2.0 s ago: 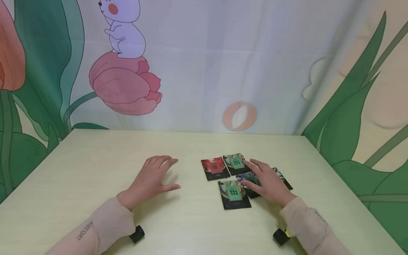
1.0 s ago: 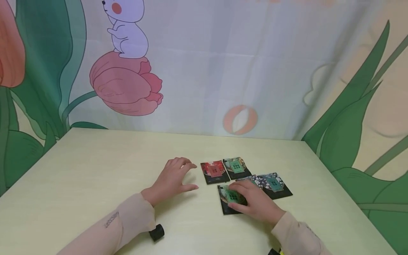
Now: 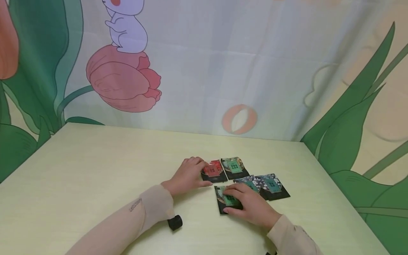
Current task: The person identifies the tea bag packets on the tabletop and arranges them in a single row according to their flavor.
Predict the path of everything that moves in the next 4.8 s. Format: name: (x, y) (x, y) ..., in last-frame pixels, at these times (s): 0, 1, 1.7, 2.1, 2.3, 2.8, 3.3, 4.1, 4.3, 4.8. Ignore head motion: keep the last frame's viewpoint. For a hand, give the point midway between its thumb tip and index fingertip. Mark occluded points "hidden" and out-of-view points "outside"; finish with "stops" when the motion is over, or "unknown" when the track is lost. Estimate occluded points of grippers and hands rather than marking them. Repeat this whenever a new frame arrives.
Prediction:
red and black tea packet: (213, 171) (212, 172) (208, 173) (205, 173) (203, 174) (195, 179) (191, 183) (182, 194) (181, 195) (176, 198)
left hand: (210, 171) (211, 173) (207, 173) (205, 174) (202, 174) (195, 178) (192, 182) (184, 192) (183, 194) (178, 197)

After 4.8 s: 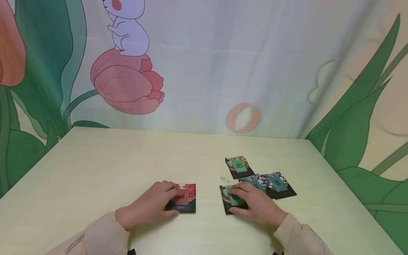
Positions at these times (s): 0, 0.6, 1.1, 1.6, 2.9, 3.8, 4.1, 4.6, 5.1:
green and black tea packet: (235, 200) (230, 196) (224, 196) (217, 197) (211, 198) stops
green and black tea packet: (239, 167) (239, 167) (239, 167) (239, 167) (239, 167) (238, 167) (239, 167) (233, 165) (229, 166)
right hand: (226, 194) (222, 192) (214, 192) (209, 192) (211, 180) (228, 166) (231, 165) (225, 165) (222, 165)

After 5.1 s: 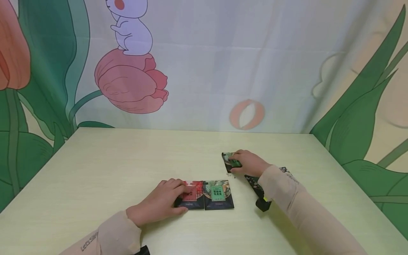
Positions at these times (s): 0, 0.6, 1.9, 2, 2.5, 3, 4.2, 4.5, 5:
green and black tea packet: (235, 162) (233, 167) (242, 180) (242, 182) (243, 187) (245, 192) stops
blue floral tea packet: (256, 185) (256, 185) (256, 185) (256, 185) (256, 185) (256, 185) (279, 196) stops
right hand: (227, 162) (225, 167) (233, 179) (234, 180) (235, 185) (235, 190) (262, 189) (264, 192) (267, 191)

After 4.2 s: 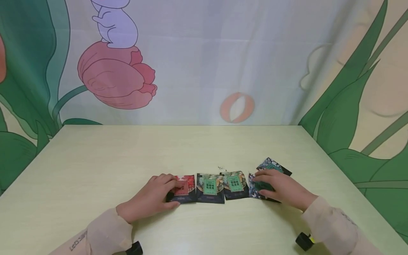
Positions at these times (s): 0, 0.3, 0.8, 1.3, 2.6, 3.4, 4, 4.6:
right hand: (252, 181) (255, 184) (258, 183) (257, 179) (253, 174) (251, 175) (257, 168) (264, 163)

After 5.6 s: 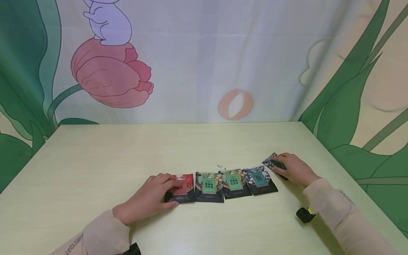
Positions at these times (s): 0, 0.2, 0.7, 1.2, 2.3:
blue floral tea packet: (279, 166) (279, 167) (281, 170) (283, 174) (283, 177)
right hand: (266, 161) (266, 161) (268, 164) (269, 167) (269, 170)

